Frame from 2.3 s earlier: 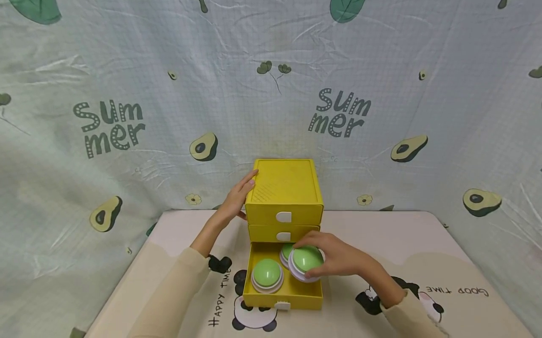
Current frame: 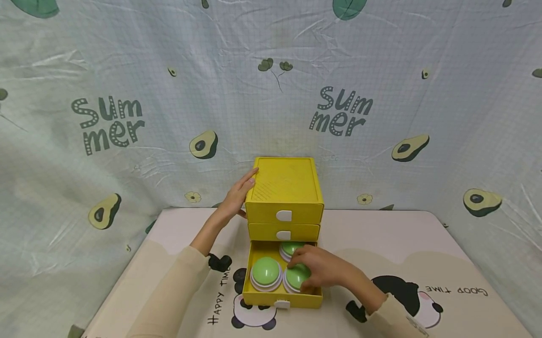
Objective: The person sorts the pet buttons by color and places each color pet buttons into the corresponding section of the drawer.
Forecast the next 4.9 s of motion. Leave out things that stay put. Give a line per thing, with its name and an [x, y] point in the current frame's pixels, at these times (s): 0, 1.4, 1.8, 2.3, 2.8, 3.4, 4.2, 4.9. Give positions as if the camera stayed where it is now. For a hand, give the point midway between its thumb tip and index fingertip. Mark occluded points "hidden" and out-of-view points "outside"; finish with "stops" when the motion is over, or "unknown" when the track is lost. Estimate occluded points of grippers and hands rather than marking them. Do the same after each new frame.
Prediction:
green pet button: [298, 278] [299, 277] [299, 277] [299, 277] [299, 277] [299, 276] [299, 269] [298, 258]
yellow drawer with white tab: [283, 282] [283, 282] [283, 282] [282, 281] [282, 281] [282, 279] [283, 275] [283, 268]
right hand: [291, 279] [283, 308] [280, 312] [280, 310] [280, 306] [281, 303] [282, 294] [283, 280]

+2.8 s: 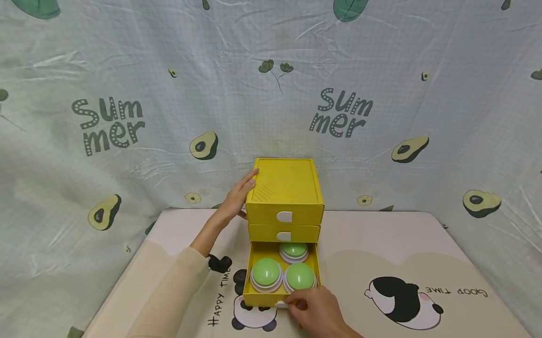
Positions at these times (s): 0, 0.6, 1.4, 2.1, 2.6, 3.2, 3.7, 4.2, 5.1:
green pet button: [300, 278] [300, 277] [300, 270] [299, 259] [297, 251] [295, 247] hidden hidden hidden
yellow drawer with white tab: [283, 282] [283, 280] [283, 276] [283, 269] [284, 262] [283, 256] [284, 253] stops
right hand: [281, 307] [282, 305] [283, 295] [284, 281] [283, 271] [282, 262] [282, 257] stops

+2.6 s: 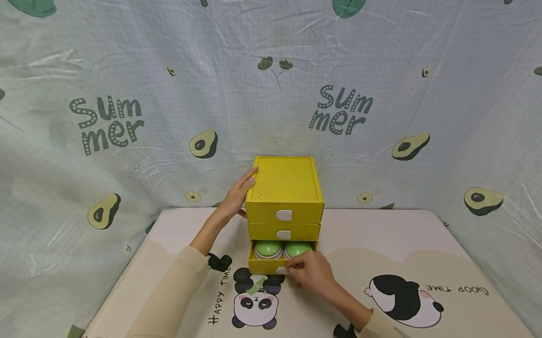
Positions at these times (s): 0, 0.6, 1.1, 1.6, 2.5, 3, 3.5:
yellow drawer with white tab: [284, 260] [283, 255] [284, 252] stops
left hand: [252, 173] [253, 172] [253, 172] [253, 173] [252, 172] [242, 179] [222, 212]
right hand: [283, 269] [282, 261] [282, 255] [283, 252] [282, 251] [297, 254] [331, 243]

